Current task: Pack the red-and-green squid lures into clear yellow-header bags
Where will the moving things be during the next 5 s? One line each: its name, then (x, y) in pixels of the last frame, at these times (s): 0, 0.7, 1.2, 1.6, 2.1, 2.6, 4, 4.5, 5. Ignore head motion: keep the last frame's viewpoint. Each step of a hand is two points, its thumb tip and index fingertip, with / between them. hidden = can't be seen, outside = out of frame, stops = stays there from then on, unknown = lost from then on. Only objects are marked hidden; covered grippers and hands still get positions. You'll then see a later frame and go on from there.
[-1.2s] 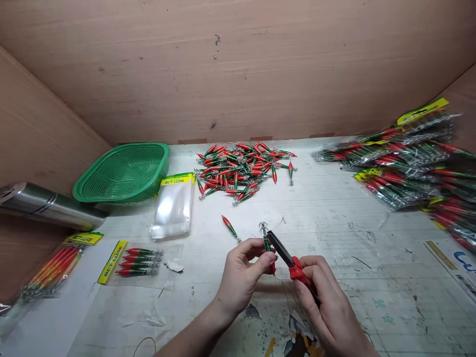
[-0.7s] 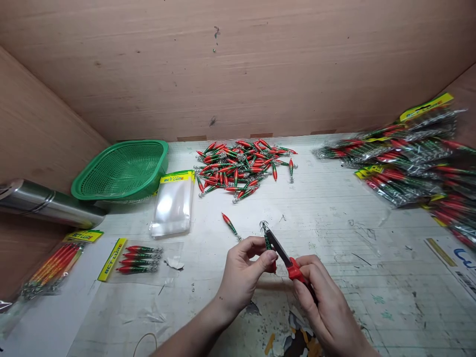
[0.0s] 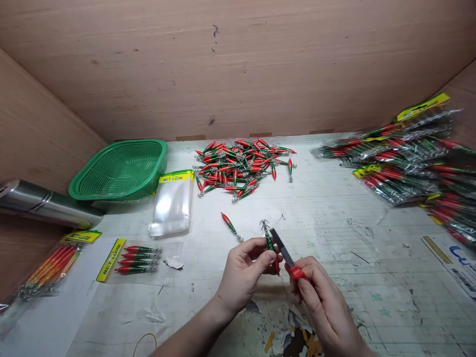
red-handled pliers: (295, 270) (296, 271) (292, 272) (292, 272) (293, 273) (289, 271) (415, 270) stops
red-and-green squid lure: (270, 247) (269, 247) (269, 247) (268, 247) (268, 247) (266, 245) (228, 229) stops
left hand: (277, 250)/(276, 244) (278, 254)/(276, 248) (277, 252)/(275, 249) (274, 253)/(273, 244) (275, 254)/(274, 244) (273, 252)/(274, 243) (198, 243)/(207, 236) (111, 280)/(119, 259) (115, 288)/(141, 243)
right hand: (305, 278)/(297, 287) (298, 284)/(298, 291) (296, 284)/(292, 292) (295, 286)/(292, 292) stops

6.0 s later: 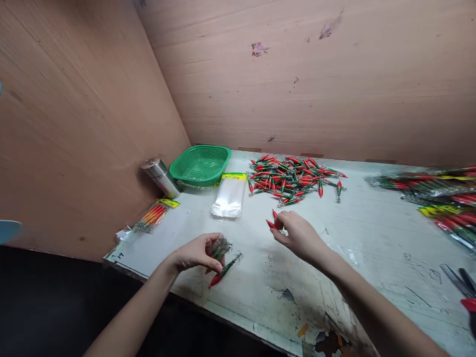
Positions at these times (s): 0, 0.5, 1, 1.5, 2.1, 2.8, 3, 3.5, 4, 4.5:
red-and-green squid lure: (276, 229) (334, 290) (322, 298) (331, 308) (329, 291) (306, 279) (309, 278) (301, 278) stops
yellow-header bag of red-and-green lures: (216, 256) (271, 286) (274, 292) (278, 289) (280, 288) (284, 287) (285, 288) (288, 291) (291, 291) (292, 294)
left hand: (226, 273)/(220, 254) (280, 305)/(284, 282) (286, 276)/(289, 282) (289, 273)/(292, 277) (293, 268)/(294, 274) (300, 267)/(299, 276) (301, 276)/(303, 270) (297, 287)/(308, 270) (298, 288)/(311, 271) (298, 292)/(313, 272)
right hand: (275, 228)/(279, 232) (330, 286)/(329, 292) (329, 292)/(324, 278) (346, 287)/(326, 280) (366, 297)/(353, 290) (331, 288)/(325, 286) (338, 286)/(332, 283) (330, 287)/(327, 287) (328, 284)/(325, 286) (325, 281)/(321, 282)

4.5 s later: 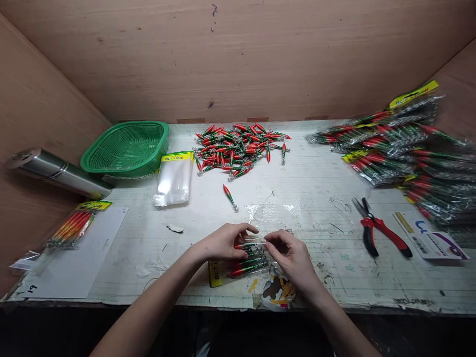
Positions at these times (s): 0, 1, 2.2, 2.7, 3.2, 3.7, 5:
yellow-header bag of red-and-green lures: (240, 261) (244, 265) (266, 225) (265, 224) (266, 223) (266, 224) (266, 228)
left hand: (245, 258)/(258, 236) (252, 262)/(258, 237) (281, 254)/(287, 229) (273, 252)/(283, 227) (273, 255)/(282, 227) (258, 258)/(249, 233) (262, 256)/(249, 236)
right hand: (265, 242)/(264, 242) (274, 241)/(268, 240) (291, 249)/(286, 254) (285, 247)/(282, 250) (287, 247)/(283, 253) (289, 259)/(285, 263) (264, 268)/(263, 274)

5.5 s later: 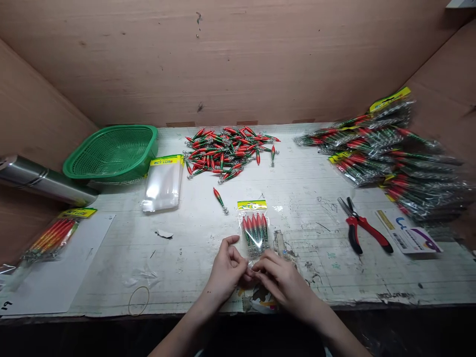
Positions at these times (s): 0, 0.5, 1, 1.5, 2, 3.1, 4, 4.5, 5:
left hand: (251, 258)/(239, 240) (252, 258)/(239, 242) (239, 269)/(253, 270) (243, 258)/(249, 265) (242, 246)/(244, 254) (240, 229)/(237, 232) unknown
right hand: (260, 271)/(254, 275) (318, 246)/(313, 245) (302, 262)/(288, 257) (280, 266)/(268, 264) (276, 245)/(272, 251) (265, 231)/(270, 235) outside/(473, 121) (297, 273)/(300, 287) (298, 282)/(304, 293)

